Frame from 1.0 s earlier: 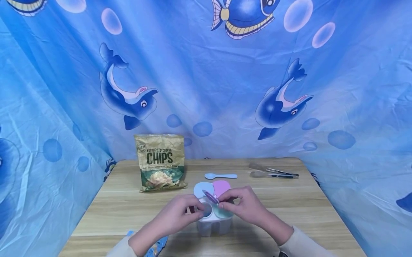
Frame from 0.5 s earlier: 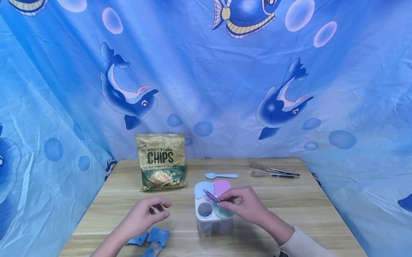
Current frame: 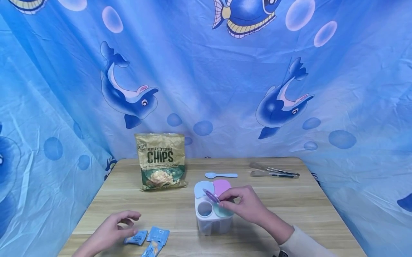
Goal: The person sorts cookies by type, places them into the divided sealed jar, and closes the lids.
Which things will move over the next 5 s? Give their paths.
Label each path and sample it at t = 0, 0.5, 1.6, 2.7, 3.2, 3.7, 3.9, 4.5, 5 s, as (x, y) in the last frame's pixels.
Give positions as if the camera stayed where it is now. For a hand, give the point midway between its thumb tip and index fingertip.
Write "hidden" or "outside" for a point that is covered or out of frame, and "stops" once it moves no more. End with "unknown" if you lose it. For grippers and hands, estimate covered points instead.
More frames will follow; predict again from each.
small blue cookie packet: (136, 238) (138, 235) (135, 230) (161, 208) (189, 204) (203, 209) (206, 210) stops
left hand: (134, 225) (131, 234) (130, 234) (151, 205) (179, 199) (195, 203) (198, 206) (203, 210) (204, 211)

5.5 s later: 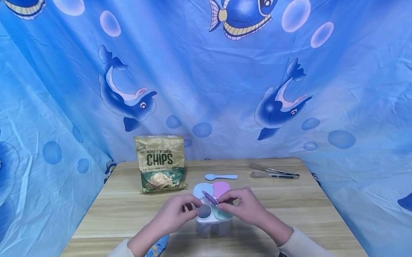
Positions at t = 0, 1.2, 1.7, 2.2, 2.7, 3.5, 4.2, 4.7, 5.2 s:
small blue cookie packet: (163, 241) (163, 241) (158, 239) (155, 236) (153, 231) (163, 213) (193, 208) (202, 209) (205, 211)
left hand: (197, 212) (152, 236) (154, 238) (152, 238) (149, 232) (157, 213) (185, 204) (194, 207) (201, 212)

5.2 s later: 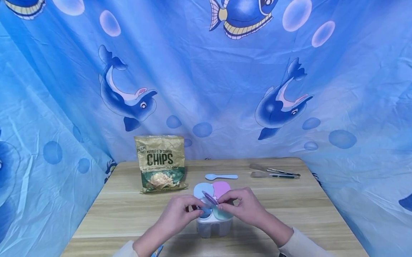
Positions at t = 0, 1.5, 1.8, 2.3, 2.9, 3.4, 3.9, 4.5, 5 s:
small blue cookie packet: (158, 251) (158, 251) (158, 251) (153, 250) (154, 250) (152, 248) (155, 244) (172, 216) (193, 203)
left hand: (201, 213) (183, 215) (165, 226) (148, 245) (149, 251) (147, 249) (146, 242) (163, 218) (184, 205)

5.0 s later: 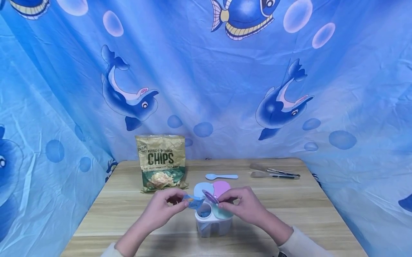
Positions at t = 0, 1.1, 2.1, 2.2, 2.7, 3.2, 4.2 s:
small blue cookie packet: (194, 202) (204, 209) (205, 210) (205, 211) (203, 212) (203, 212) hidden
left hand: (184, 203) (197, 211) (200, 211) (201, 212) (201, 208) (199, 206) unknown

